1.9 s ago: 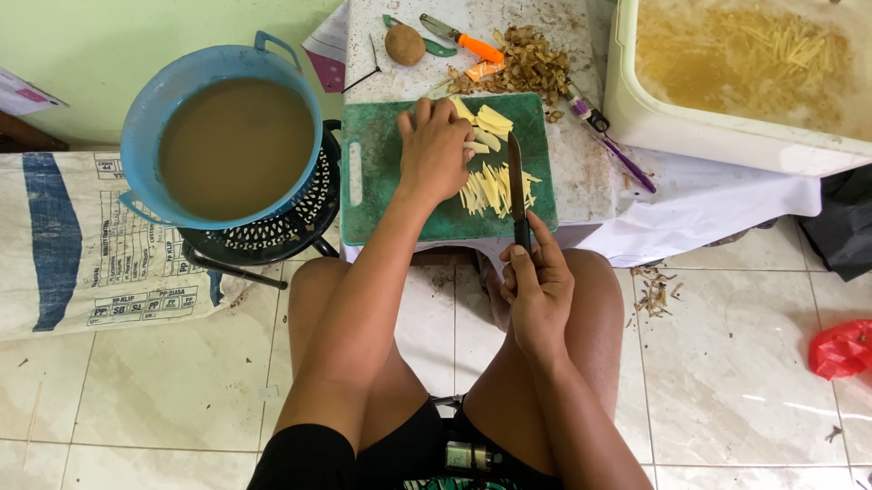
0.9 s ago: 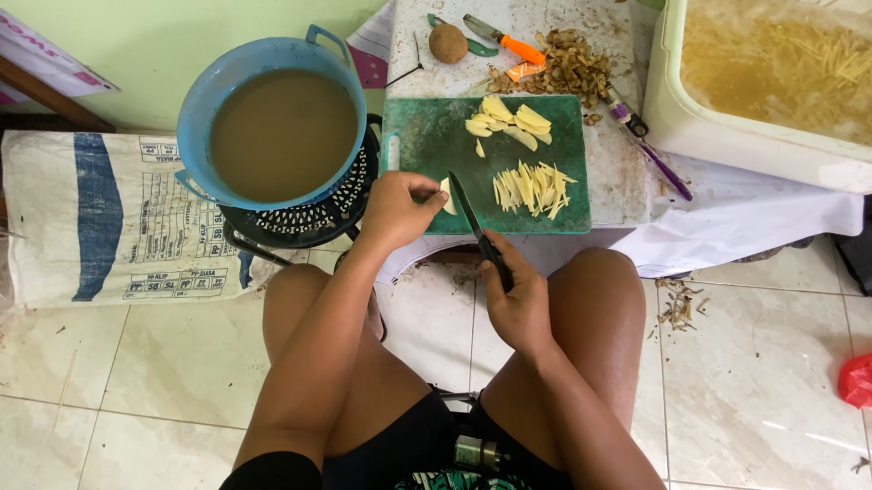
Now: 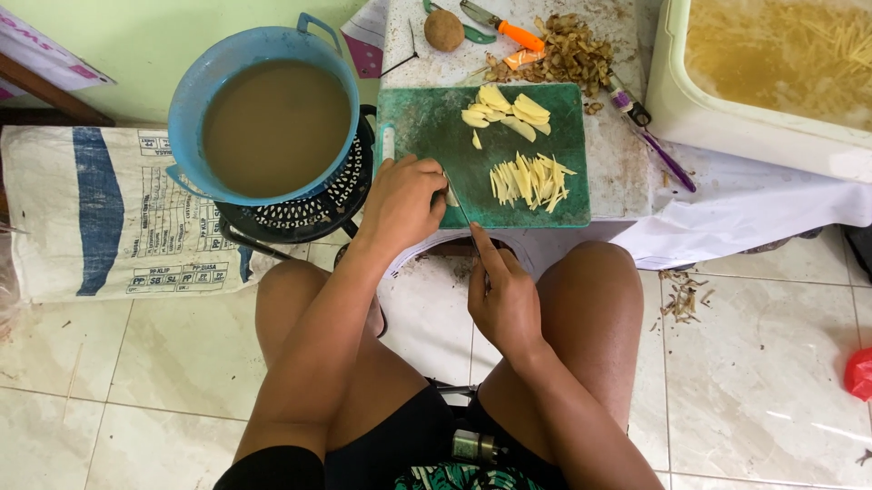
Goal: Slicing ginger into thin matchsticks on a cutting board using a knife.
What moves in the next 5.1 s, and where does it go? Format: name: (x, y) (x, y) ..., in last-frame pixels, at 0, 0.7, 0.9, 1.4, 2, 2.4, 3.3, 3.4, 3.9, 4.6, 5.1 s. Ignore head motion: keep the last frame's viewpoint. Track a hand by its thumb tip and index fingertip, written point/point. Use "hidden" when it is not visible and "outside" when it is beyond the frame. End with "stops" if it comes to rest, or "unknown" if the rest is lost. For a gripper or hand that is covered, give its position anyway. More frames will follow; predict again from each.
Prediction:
black-handled knife: (470, 226) (461, 215) (458, 204) (467, 223) (476, 213) (464, 216) (462, 212) (470, 218) (464, 218) (458, 210) (465, 224)
right hand: (484, 264)/(474, 223) (478, 259)/(468, 219) (471, 244)/(463, 205) (484, 268)/(472, 225) (489, 255)/(481, 213) (476, 258)/(466, 217) (475, 255)/(467, 214) (483, 262)/(474, 220) (478, 258)/(468, 216) (471, 252)/(463, 212) (480, 270)/(469, 227)

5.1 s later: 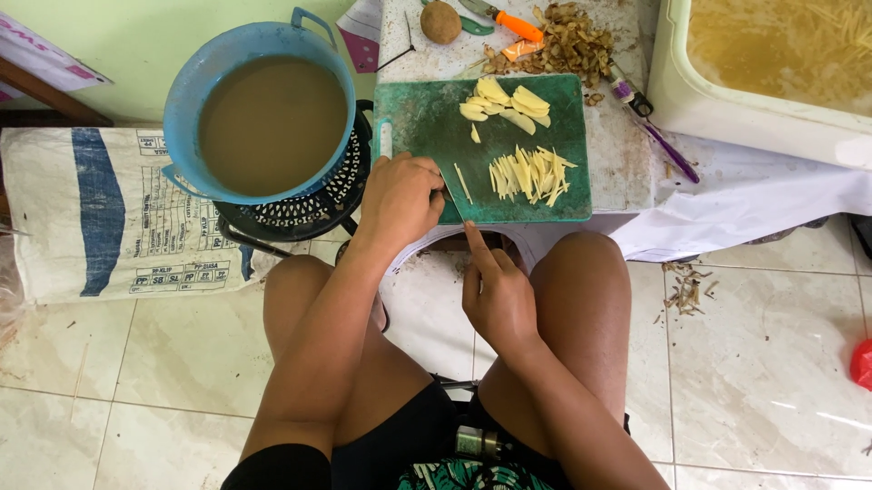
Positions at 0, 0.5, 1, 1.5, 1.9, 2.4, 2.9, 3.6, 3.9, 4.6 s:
black-handled knife: (463, 219) (469, 210) (457, 215) (453, 205) (464, 221) (464, 219) (459, 221) (471, 221) (458, 226) (519, 220)
left hand: (441, 193)/(443, 192) (442, 190)/(440, 191) (439, 197)/(439, 196) (439, 197)/(439, 194) (439, 194)/(439, 193) (429, 194)/(429, 193) (431, 194)/(432, 192) (433, 189)/(434, 189) (411, 175)/(415, 172) (462, 148)/(466, 139)
right hand: (479, 266)/(467, 223) (483, 249)/(473, 209) (472, 255)/(462, 213) (467, 248)/(459, 208) (479, 266)/(469, 223) (480, 260)/(468, 218) (474, 264)/(463, 223) (485, 262)/(478, 221) (474, 267)/(462, 227) (528, 261)/(527, 221)

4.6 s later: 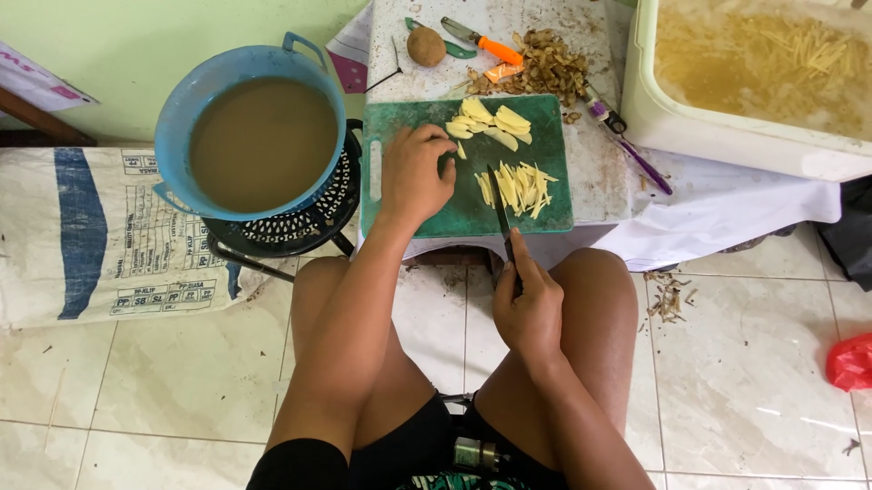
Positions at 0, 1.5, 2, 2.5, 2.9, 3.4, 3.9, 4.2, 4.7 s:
black-handled knife: (505, 229) (465, 238) (457, 234) (455, 232) (456, 230) (457, 238) (455, 237) (453, 234) (458, 240)
small ginger slice: (461, 151) (434, 200) stops
left hand: (450, 162)/(454, 154) (428, 196)/(428, 173) (432, 200)/(428, 201) (430, 200)/(428, 200) (429, 200)/(428, 200) (414, 197)/(415, 202) (413, 198)/(415, 200) (419, 200)/(416, 202) (420, 200)/(415, 202)
right hand: (515, 267)/(513, 230) (480, 271)/(471, 237) (477, 269)/(464, 232) (473, 271)/(459, 232) (472, 267)/(460, 228) (475, 271)/(463, 233) (474, 271)/(462, 234) (472, 269)/(458, 233) (478, 277)/(465, 241)

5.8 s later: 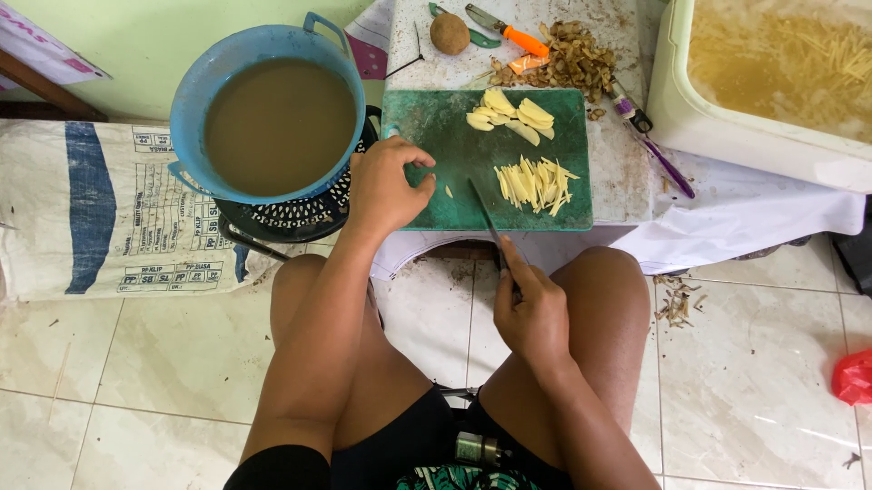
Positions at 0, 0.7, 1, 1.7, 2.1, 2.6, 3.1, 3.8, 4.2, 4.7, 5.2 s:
black-handled knife: (496, 237) (517, 233) (527, 228) (528, 225) (524, 227) (481, 236) (477, 236) (464, 225) (460, 222) (454, 209) (468, 218)
short ginger slice: hidden (475, 120) (475, 120) (475, 120) (459, 125) (435, 200) (442, 186) stops
left hand: (427, 178)/(432, 170) (444, 163)/(448, 155) (462, 136)/(466, 130) (473, 120)/(463, 124) (462, 126)/(463, 129) (425, 194)/(430, 177) (432, 180)/(433, 172) (440, 188)/(434, 189) (439, 187)/(433, 189) (441, 184)/(431, 190) (444, 176)/(428, 196)
right hand: (511, 274)/(504, 236) (531, 274)/(526, 238) (537, 273)/(536, 234) (537, 266)/(535, 229) (533, 266)/(533, 228) (497, 272)/(487, 235) (492, 270)/(483, 232) (478, 264)/(468, 225) (474, 263)/(463, 225) (467, 248)/(459, 210) (480, 257)/(472, 220)

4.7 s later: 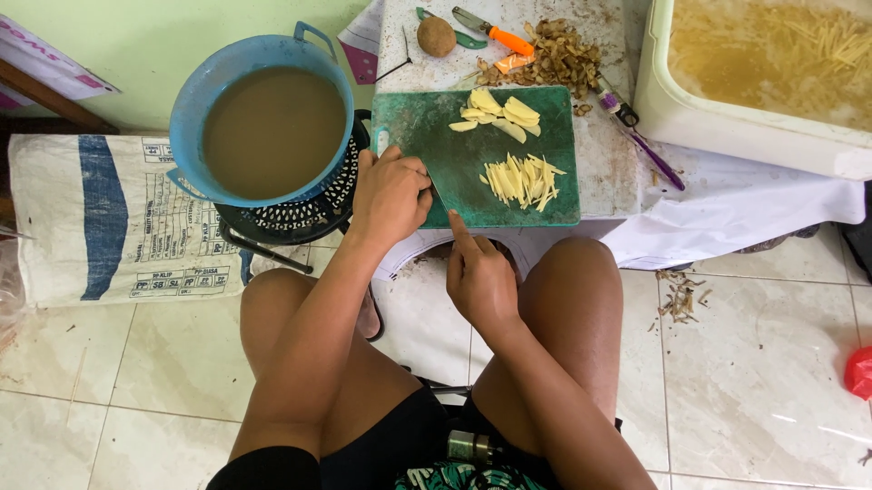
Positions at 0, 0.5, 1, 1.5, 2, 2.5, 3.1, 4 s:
black-handled knife: (446, 211) (460, 219) (451, 220) (446, 213) (456, 221) (451, 221) (449, 220) (464, 228)
left hand: (433, 187)/(424, 193) (436, 179)/(422, 199) (439, 182)/(422, 193) (443, 184)/(420, 195) (433, 188)/(428, 194) (415, 186)/(414, 192) (414, 188)/(413, 187) (412, 178)/(411, 179)
right hand: (460, 249)/(451, 212) (473, 257)/(463, 221) (466, 257)/(454, 218) (461, 250)/(451, 212) (472, 258)/(462, 220) (467, 257)/(455, 222) (466, 257)/(454, 221) (479, 267)/(471, 229)

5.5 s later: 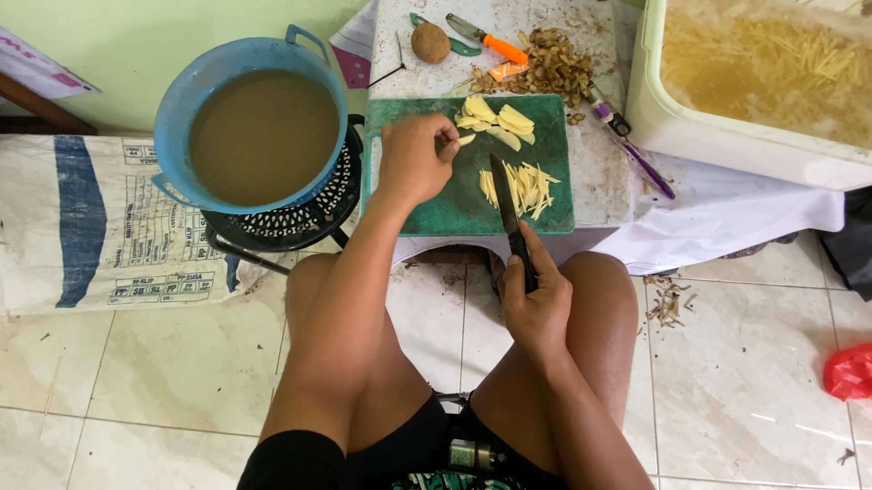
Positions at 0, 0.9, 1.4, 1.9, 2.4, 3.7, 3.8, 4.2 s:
black-handled knife: (511, 222) (463, 237) (447, 232) (446, 230) (440, 218) (445, 225) (443, 221) (457, 225)
long narrow ginger slice: (465, 140) (429, 194) (429, 198) stops
left hand: (457, 147)/(454, 145) (421, 187)/(420, 185) (424, 198)/(422, 198) (425, 199)/(424, 196) (426, 199)/(423, 200) (414, 200)/(418, 206) (413, 200)/(417, 206) (445, 185)/(424, 199)
right hand: (514, 263)/(517, 224) (477, 270)/(468, 232) (465, 273)/(451, 234) (462, 274)/(449, 233) (453, 257)/(444, 220) (458, 264)/(448, 224) (455, 258)/(446, 220) (470, 264)/(461, 226)

